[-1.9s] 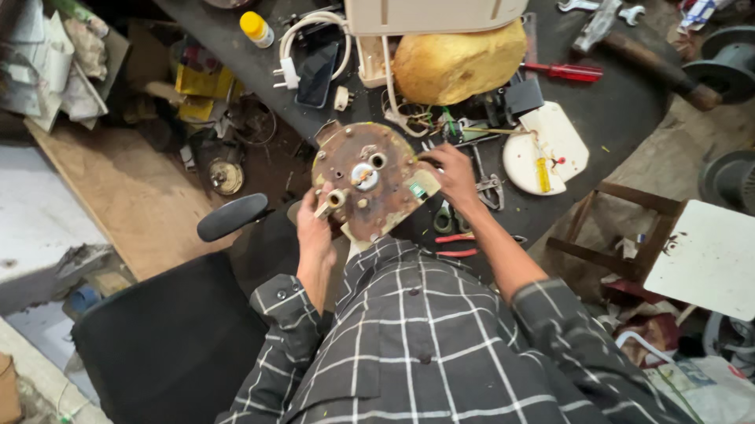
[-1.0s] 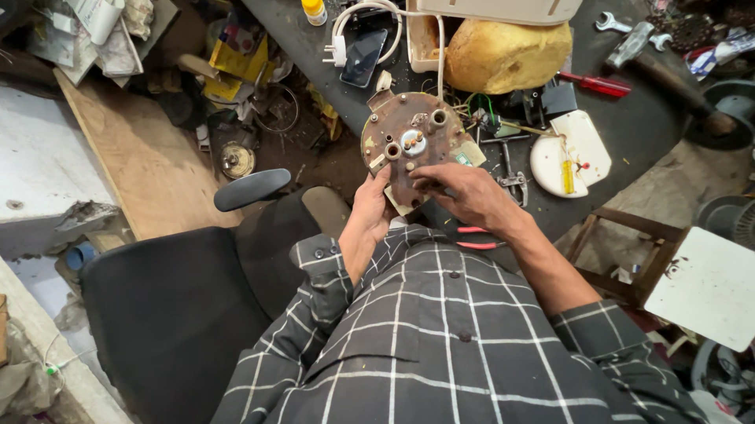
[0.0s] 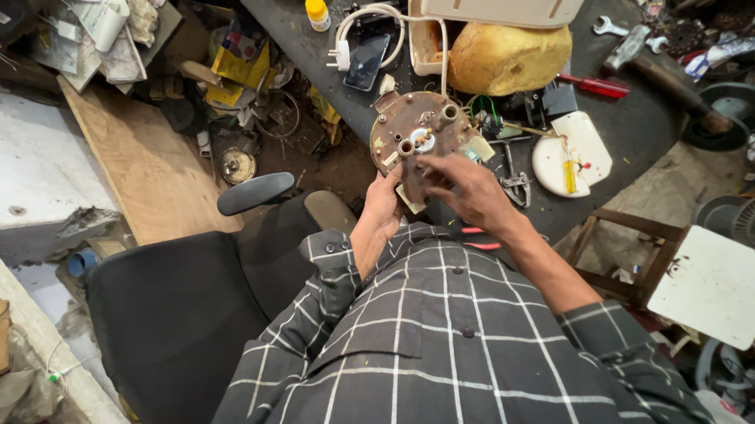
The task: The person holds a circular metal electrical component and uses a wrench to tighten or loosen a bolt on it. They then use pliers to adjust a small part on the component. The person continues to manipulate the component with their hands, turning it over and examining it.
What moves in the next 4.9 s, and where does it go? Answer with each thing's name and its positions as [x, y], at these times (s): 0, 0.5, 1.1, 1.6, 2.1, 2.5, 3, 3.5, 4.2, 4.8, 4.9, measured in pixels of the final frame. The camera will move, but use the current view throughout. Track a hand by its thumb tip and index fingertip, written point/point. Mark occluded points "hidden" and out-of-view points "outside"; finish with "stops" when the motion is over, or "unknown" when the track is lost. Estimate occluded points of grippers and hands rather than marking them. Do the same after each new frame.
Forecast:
right hand: [427, 194]/[418, 157] [425, 192]/[420, 159] [446, 191]/[442, 153] [449, 192]/[447, 150] [429, 196]/[416, 168] [427, 191]/[416, 164] [429, 194]/[422, 160] [430, 192]/[427, 154] [432, 196]/[421, 161] [433, 194]/[421, 167] [431, 191]/[427, 157]

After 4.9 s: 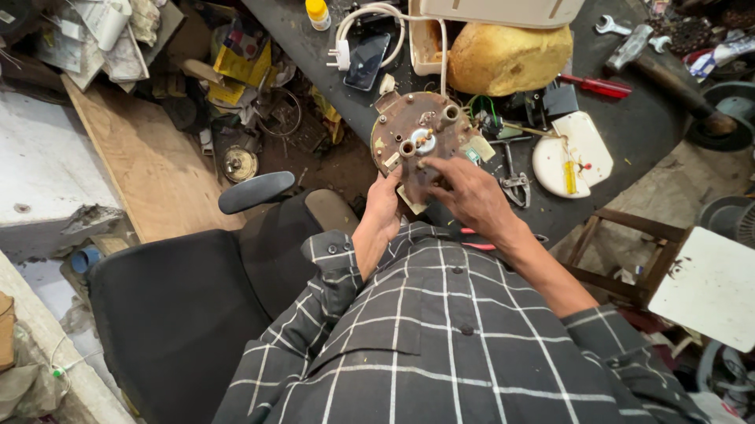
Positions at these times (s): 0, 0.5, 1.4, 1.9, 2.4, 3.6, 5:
round rusty metal heater tank with pipes: [425, 145] [424, 143] [425, 145] [418, 148] [399, 160] [388, 167] [407, 161]
left hand: [397, 165]/[402, 154] [398, 165]/[403, 154] [398, 165]/[403, 154] [393, 178]/[398, 163] [388, 203]/[379, 191] [385, 207]/[370, 180] [400, 200]/[392, 181]
right hand: [430, 191]/[426, 158] [433, 193]/[423, 167] [432, 195]/[429, 184] [428, 195]/[429, 186] [417, 213]/[407, 201] [434, 176]/[435, 152] [479, 151]/[479, 141]

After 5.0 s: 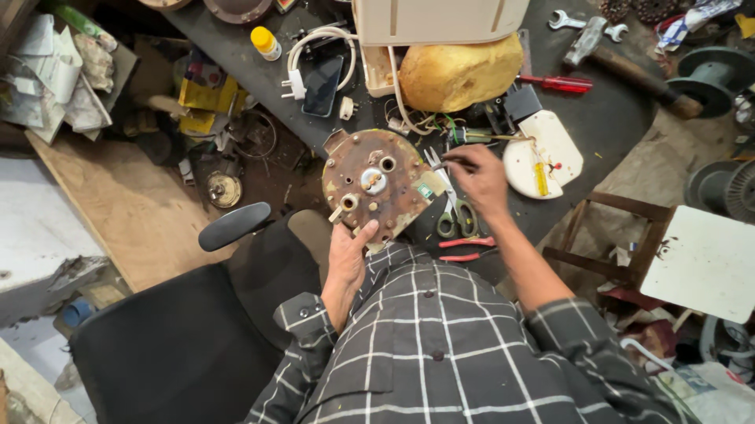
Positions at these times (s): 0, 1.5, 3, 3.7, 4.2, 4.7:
left hand: [374, 225]/[365, 204] [378, 220]/[405, 199] [380, 223]/[399, 211] [378, 224]/[399, 205] [376, 221]/[399, 204] [379, 224]/[405, 205]
right hand: [447, 164]/[447, 154] [419, 205]/[403, 190] [405, 205]/[404, 170] [409, 203]/[407, 157] [435, 214]/[430, 166] [444, 201]/[449, 150]

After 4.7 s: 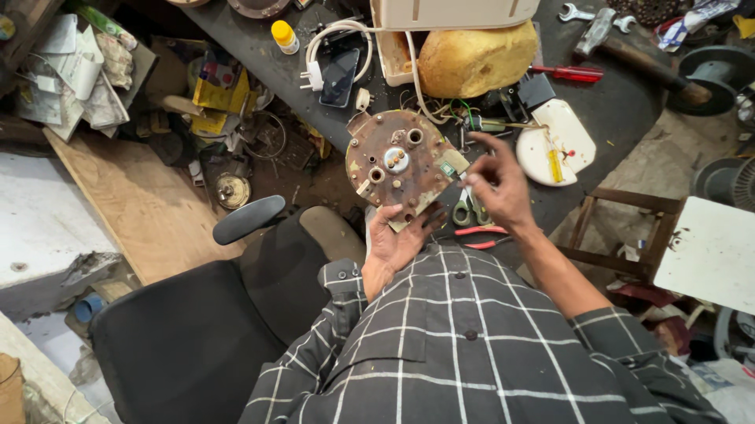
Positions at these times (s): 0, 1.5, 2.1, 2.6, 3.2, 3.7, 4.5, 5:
right hand: [463, 183]/[467, 133] [428, 185]/[417, 151] [443, 182]/[433, 143] [432, 179]/[425, 151] [437, 179]/[432, 154] [435, 182]/[433, 167] [441, 184]/[436, 174] [442, 182]/[434, 174]

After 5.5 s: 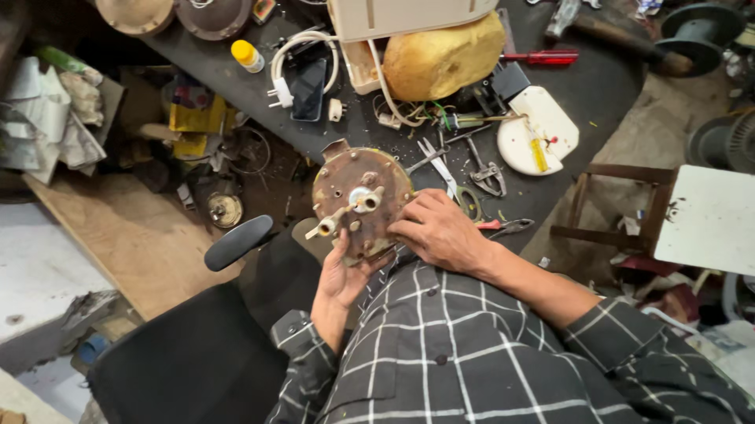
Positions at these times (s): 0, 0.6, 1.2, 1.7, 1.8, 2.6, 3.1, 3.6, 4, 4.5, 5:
round rusty metal heater tank with pipes: [362, 201] [353, 213] [349, 225] [349, 229] [352, 225] [379, 179] [396, 157] [407, 138] stops
left hand: [342, 230]/[368, 218] [343, 243]/[347, 232] [339, 254]/[335, 237] [336, 257]/[333, 240] [340, 253]/[338, 236] [368, 210]/[359, 196] [378, 195]/[337, 162] [392, 179]/[355, 139] [394, 176]/[355, 131] stops
right hand: [401, 242]/[392, 228] [402, 157]/[388, 148] [398, 160]/[397, 153] [396, 168]/[391, 162] [400, 168]/[396, 160] [451, 158]/[448, 148] [387, 205]/[367, 192] [371, 175]/[368, 162] [375, 174]/[365, 167] [389, 165]/[370, 157] [376, 169]/[379, 159]

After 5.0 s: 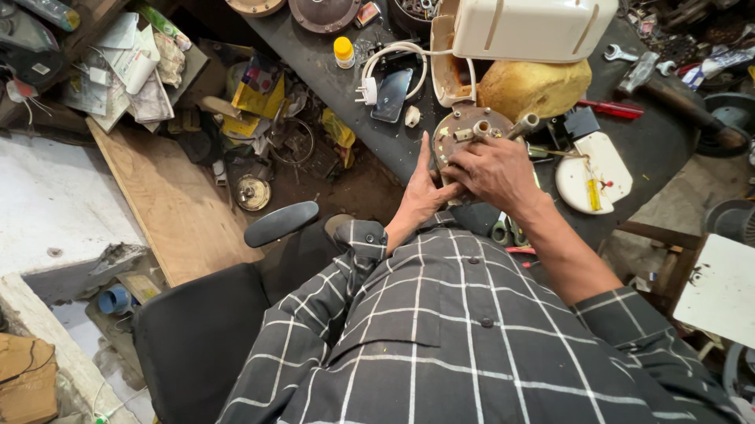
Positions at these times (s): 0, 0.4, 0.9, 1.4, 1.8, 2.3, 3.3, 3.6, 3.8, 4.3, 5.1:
round rusty metal heater tank with pipes: [477, 150] [475, 152] [474, 150] [474, 151] [475, 151] [476, 152] [484, 153] [485, 153] [487, 156] [492, 159] [499, 164]
left hand: [458, 185]/[421, 134] [459, 189]/[421, 136] [459, 186]/[418, 138] [459, 185]/[419, 135] [458, 187]/[419, 137] [458, 189]/[418, 138] [465, 189]/[423, 139] [465, 186]/[424, 138] [462, 191]/[426, 140] [466, 193]/[429, 140] [475, 191]/[431, 146]
right hand: [450, 175]/[455, 167] [447, 172]/[444, 154] [461, 178]/[440, 154] [458, 177]/[440, 153] [454, 178]/[436, 159] [455, 179]/[447, 171] [451, 178]/[462, 165] [466, 181]/[465, 167] [457, 182]/[466, 172] [460, 179]/[472, 170] [465, 181]/[482, 180]

